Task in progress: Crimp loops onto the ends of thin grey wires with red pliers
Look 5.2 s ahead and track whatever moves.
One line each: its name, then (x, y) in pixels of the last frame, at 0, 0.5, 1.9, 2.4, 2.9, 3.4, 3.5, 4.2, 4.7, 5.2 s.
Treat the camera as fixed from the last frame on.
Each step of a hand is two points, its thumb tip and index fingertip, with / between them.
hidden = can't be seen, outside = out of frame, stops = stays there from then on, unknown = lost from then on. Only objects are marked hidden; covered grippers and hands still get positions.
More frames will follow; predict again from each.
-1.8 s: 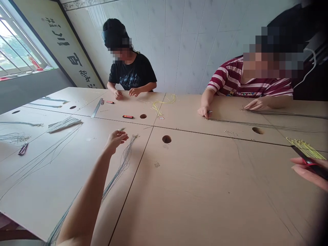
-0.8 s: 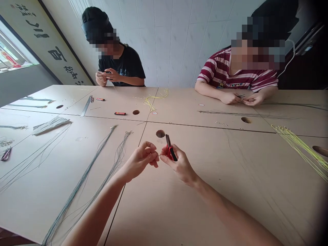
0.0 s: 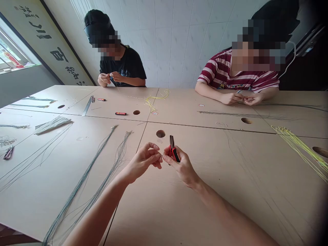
red and black pliers: (173, 150) (188, 141) (225, 121) (211, 127) (209, 128) (225, 121) (230, 118) (236, 117) (226, 124) (229, 120)
thin grey wire: (154, 169) (156, 176) (184, 180) (199, 169) (199, 170) (202, 168) stops
left hand: (162, 153)/(158, 151) (161, 161)/(161, 166) (176, 141)/(178, 141) (199, 129)/(200, 137) (198, 133)/(199, 140) (206, 122)/(202, 130) (204, 119)/(202, 126) (213, 119)/(212, 124) (209, 128)/(206, 133) (210, 123)/(208, 128)
right hand: (163, 155)/(166, 154) (179, 144)/(180, 140) (211, 128)/(211, 124) (201, 132)/(199, 130) (200, 133)/(198, 131) (211, 126)/(209, 121) (213, 123)/(213, 119) (216, 122)/(218, 119) (211, 129)/(212, 125) (212, 126)/(213, 123)

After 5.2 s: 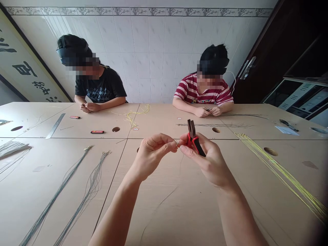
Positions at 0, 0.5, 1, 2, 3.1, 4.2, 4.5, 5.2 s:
red and black pliers: (193, 139) (192, 140) (192, 140) (202, 135) (196, 137) (196, 142) (196, 141) (194, 143)
left hand: (178, 143)/(177, 147) (181, 144)/(182, 149) (181, 144)/(181, 149) (173, 139)/(172, 143) (176, 147)/(186, 141) (177, 141)/(178, 146) stops
right hand: (181, 145)/(182, 142) (182, 146)/(180, 141) (182, 147)/(180, 142) (188, 141)/(188, 135) (184, 140)/(185, 136) (184, 142)/(185, 136) stops

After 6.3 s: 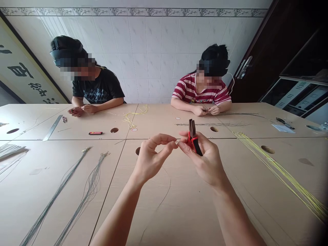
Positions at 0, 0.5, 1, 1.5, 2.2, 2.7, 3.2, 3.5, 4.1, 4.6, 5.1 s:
red and black pliers: (193, 138) (191, 140) (190, 138) (198, 138) (201, 138) (210, 139) (215, 134) (208, 134) (196, 143) (200, 143) (196, 143)
thin grey wire: (170, 186) (169, 186) (169, 186) (164, 199) (131, 186) (175, 140) (187, 175) (148, 210) (169, 156) (171, 160) (166, 173)
left hand: (174, 142)/(176, 143) (175, 143)/(174, 145) (175, 144)/(173, 149) (177, 153)/(177, 167) (98, 121)/(94, 110) (154, 122)/(167, 127) (196, 183)/(201, 226) (124, 138)/(148, 182) (169, 127)/(185, 130) (175, 131)/(183, 140) (172, 138)/(173, 148)
right hand: (179, 142)/(179, 135) (177, 143)/(177, 136) (178, 143)/(177, 135) (183, 141)/(183, 132) (184, 141)/(185, 131) (190, 143)/(192, 132) (197, 134)/(200, 125) (189, 137)/(192, 128) (180, 144)/(181, 133) (183, 142)/(185, 131) (182, 142)/(184, 131)

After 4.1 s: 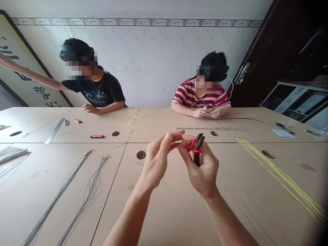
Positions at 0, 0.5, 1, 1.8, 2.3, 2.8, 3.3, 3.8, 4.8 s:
red and black pliers: (197, 148) (200, 148) (197, 148) (193, 147) (195, 143) (193, 151) (195, 154) stops
thin grey wire: (171, 161) (172, 165) (168, 177) (161, 176) (160, 175) (169, 145) (174, 149) stops
left hand: (170, 132)/(186, 136) (176, 136)/(184, 145) (173, 143)/(174, 152) (172, 145)/(173, 151) (172, 145)/(171, 152) (163, 150)/(164, 154) (165, 154)/(169, 158) stops
right hand: (181, 148)/(182, 138) (184, 146)/(186, 136) (183, 147)/(185, 136) (179, 147)/(180, 139) (181, 146)/(182, 138) (196, 156)/(189, 155) (199, 158)/(188, 154) (201, 158)/(188, 153) (200, 158)/(194, 162)

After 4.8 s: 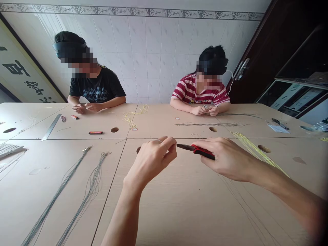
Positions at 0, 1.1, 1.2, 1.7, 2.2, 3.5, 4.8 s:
red and black pliers: (196, 150) (197, 149) (197, 149) (200, 147) (201, 149) (194, 161) (189, 153)
thin grey wire: (176, 145) (177, 145) (177, 145) (174, 143) (176, 142) (149, 164) (178, 160)
left hand: (167, 147)/(172, 153) (168, 147)/(172, 153) (169, 148)/(172, 154) (172, 148)/(176, 144) (162, 134)/(159, 147) (145, 135)/(139, 148) (179, 161)/(182, 154)
right hand: (200, 153)/(195, 156) (203, 151)/(198, 155) (204, 151)/(197, 155) (208, 150)/(203, 153) (209, 151)/(202, 154) (195, 161)/(190, 159) (183, 161)/(182, 159)

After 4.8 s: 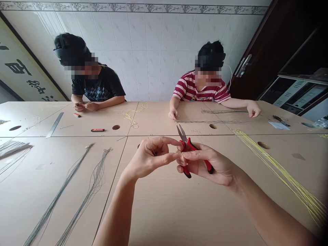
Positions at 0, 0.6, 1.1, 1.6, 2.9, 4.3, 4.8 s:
red and black pliers: (188, 146) (185, 147) (194, 158) (194, 162) (196, 162) (195, 161) (195, 164)
thin grey wire: (177, 153) (177, 151) (172, 147) (174, 150) (175, 154) (170, 154) (166, 162)
left hand: (178, 154)/(180, 148) (176, 151)/(175, 155) (168, 147)/(168, 151) (171, 150)/(171, 155) (173, 153)/(173, 157) (160, 128)/(158, 134) (171, 136)/(165, 145)
right hand: (181, 154)/(180, 152) (179, 152)/(175, 151) (195, 167)/(188, 168) (197, 172)/(189, 173) (200, 173)/(193, 175) (199, 164)/(198, 169) (200, 162)/(197, 166)

